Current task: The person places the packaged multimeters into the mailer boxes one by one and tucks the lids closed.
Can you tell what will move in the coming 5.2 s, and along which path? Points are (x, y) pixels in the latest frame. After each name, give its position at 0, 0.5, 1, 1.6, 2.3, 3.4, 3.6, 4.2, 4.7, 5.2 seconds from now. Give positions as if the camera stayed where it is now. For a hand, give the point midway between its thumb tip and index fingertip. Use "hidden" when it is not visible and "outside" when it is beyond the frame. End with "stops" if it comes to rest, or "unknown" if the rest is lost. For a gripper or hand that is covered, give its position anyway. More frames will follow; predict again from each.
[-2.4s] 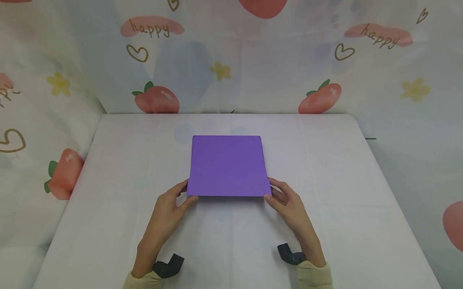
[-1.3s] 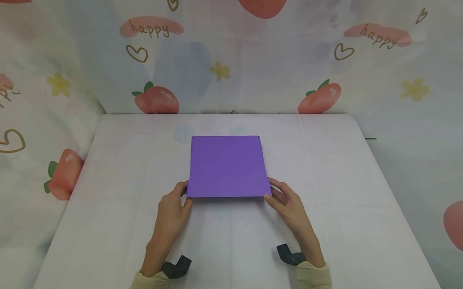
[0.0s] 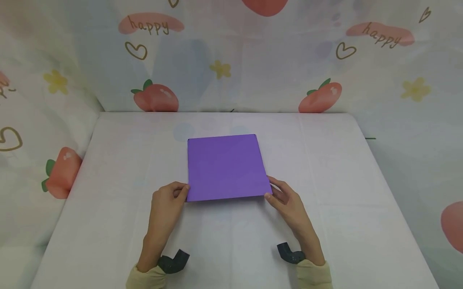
left hand: (198, 187) (199, 189) (198, 187) (199, 183) (199, 184) (203, 180) (203, 181) (200, 182) (200, 184) (202, 178)

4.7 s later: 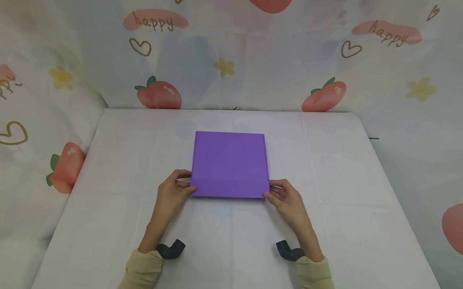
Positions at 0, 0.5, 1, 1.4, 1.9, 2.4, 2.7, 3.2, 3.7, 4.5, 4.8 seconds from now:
left hand: (202, 181) (204, 176) (205, 176) (205, 176) (205, 176) (204, 176) (204, 176) (205, 176) (205, 176) (207, 176) (216, 180)

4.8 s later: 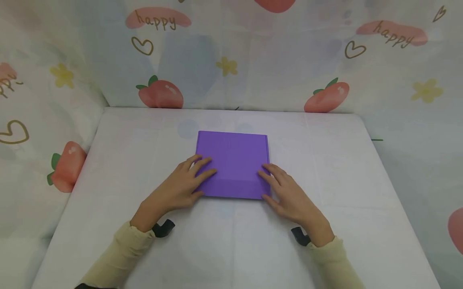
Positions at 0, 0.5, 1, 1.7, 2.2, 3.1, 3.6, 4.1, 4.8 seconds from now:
left hand: (217, 180) (220, 181) (220, 182) (220, 182) (220, 181) (222, 181) (210, 163) (205, 166) (205, 167)
right hand: (269, 184) (268, 185) (267, 185) (267, 186) (267, 185) (267, 183) (271, 173) (275, 170) (275, 172)

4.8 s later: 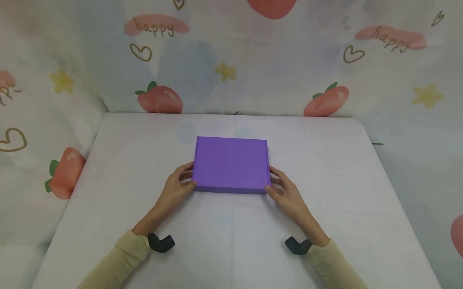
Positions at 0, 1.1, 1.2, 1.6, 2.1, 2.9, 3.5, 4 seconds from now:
left hand: (204, 172) (204, 178) (204, 178) (204, 175) (206, 170) (207, 170) (204, 164) (207, 138)

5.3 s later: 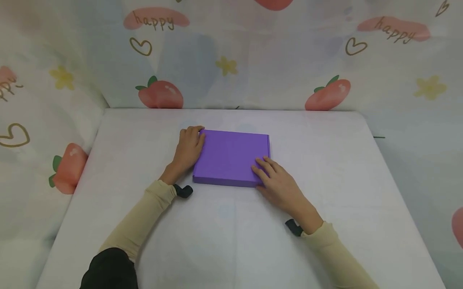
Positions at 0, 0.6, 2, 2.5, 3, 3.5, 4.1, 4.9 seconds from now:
left hand: (213, 131) (217, 137) (217, 140) (220, 160) (214, 169) (214, 169) (216, 170) (228, 174)
right hand: (263, 177) (235, 176) (216, 172) (225, 172) (252, 175) (264, 176) (263, 176) (253, 174)

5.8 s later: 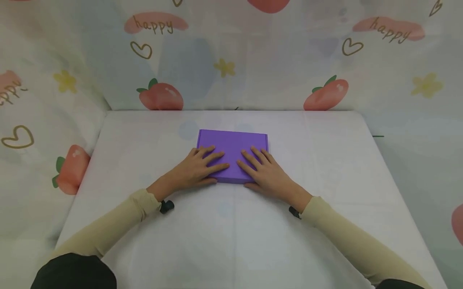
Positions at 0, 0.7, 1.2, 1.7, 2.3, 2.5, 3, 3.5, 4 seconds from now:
left hand: (231, 174) (218, 154) (213, 153) (211, 157) (208, 168) (208, 168) (211, 168) (220, 172) (224, 171)
right hand: (249, 173) (263, 157) (269, 157) (270, 157) (273, 171) (272, 171) (268, 170) (263, 170) (258, 171)

